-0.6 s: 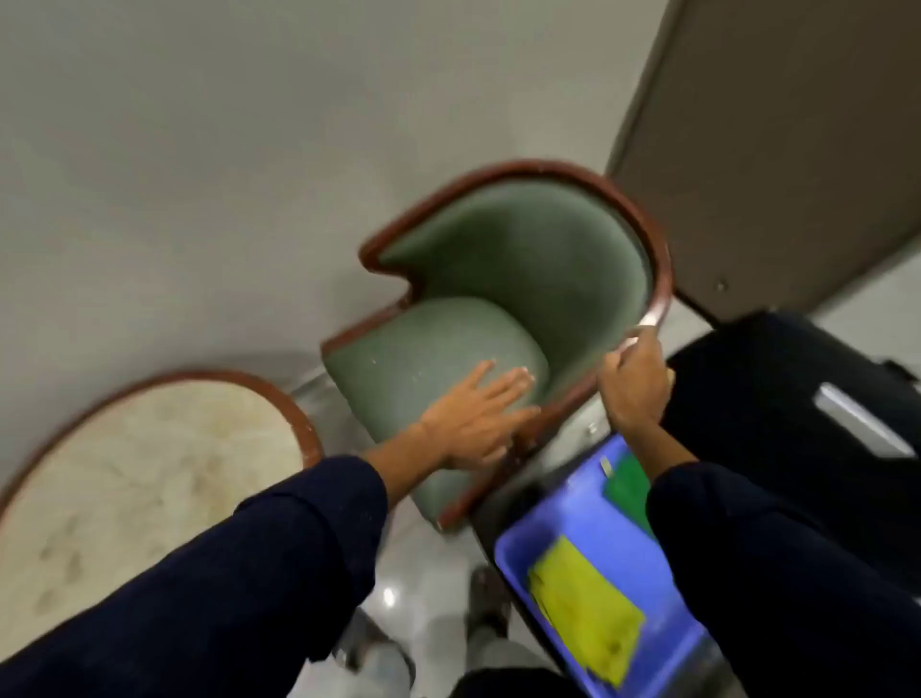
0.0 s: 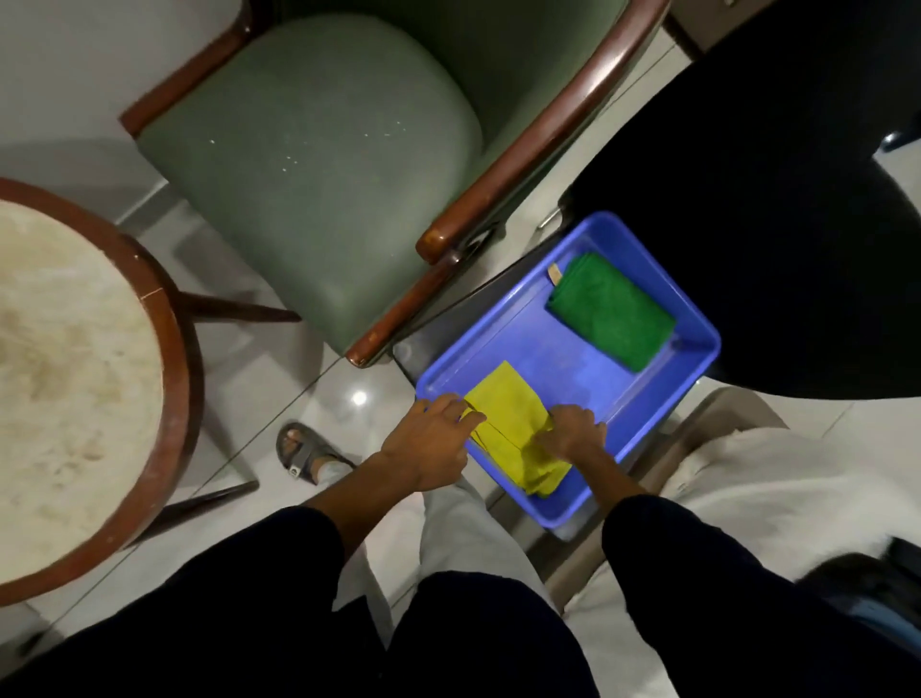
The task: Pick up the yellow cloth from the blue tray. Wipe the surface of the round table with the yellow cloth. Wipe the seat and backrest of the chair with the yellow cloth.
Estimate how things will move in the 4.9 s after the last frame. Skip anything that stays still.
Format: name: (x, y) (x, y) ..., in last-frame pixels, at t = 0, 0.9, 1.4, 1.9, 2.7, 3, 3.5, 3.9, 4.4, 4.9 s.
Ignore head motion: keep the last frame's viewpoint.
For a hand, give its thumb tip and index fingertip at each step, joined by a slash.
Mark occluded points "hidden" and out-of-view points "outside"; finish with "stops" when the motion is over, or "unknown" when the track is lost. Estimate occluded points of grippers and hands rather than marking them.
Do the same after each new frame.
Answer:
yellow cloth: (515, 427) (66, 336) outside (96, 275) (247, 130) (187, 81) (273, 253) (387, 119) (330, 210) (305, 223)
left hand: (460, 442)/(479, 406) (39, 358)/(42, 340) (21, 351)/outside (11, 336)/outside (162, 209)/(143, 198) (159, 207)/(141, 197) (160, 209)/(144, 199) (162, 210)/(147, 204) (237, 198)/(227, 181) (323, 214)/(355, 191)
right hand: (539, 437)/(552, 420) (121, 308)/(143, 271) outside (118, 325)/(115, 300) (285, 143)/(301, 106) (209, 117)/(231, 75) (293, 281)/(267, 256) (414, 138)/(444, 125) (334, 229)/(376, 208) (335, 208)/(352, 170)

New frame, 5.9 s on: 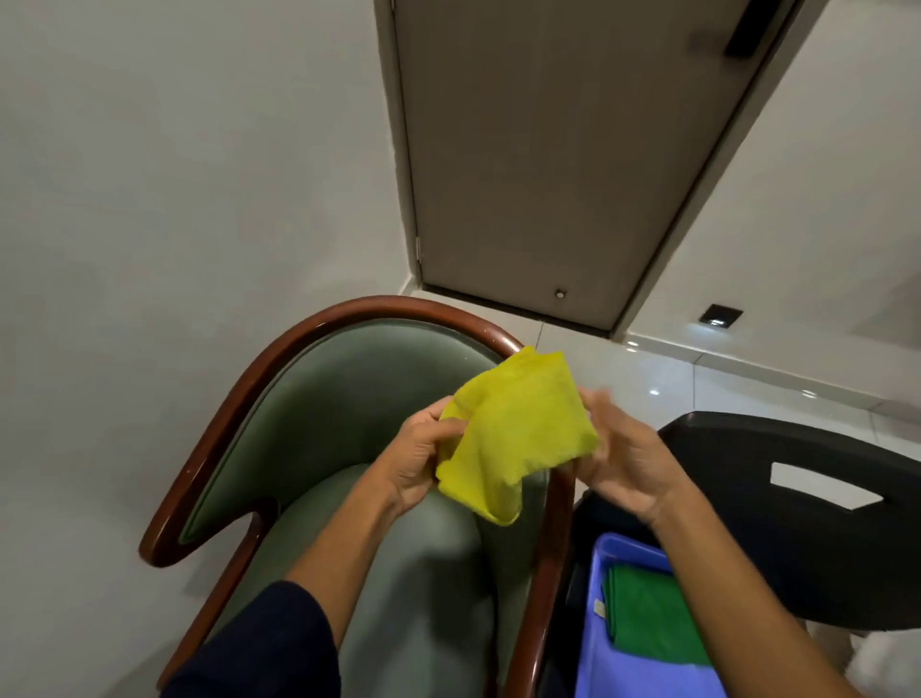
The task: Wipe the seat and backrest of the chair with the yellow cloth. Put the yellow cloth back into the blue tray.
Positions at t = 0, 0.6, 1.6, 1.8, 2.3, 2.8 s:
yellow cloth: (514, 429) (524, 400) (503, 441) (488, 501) (534, 588) outside
left hand: (478, 429)/(493, 408) (377, 398)/(364, 345) (310, 452)/(280, 395) (435, 493)/(437, 545) (532, 620)/(534, 564) outside
right hand: (551, 416)/(536, 394) (515, 393)/(549, 354) (496, 454)/(500, 422) (505, 481)/(501, 480) (603, 603)/(585, 582) outside

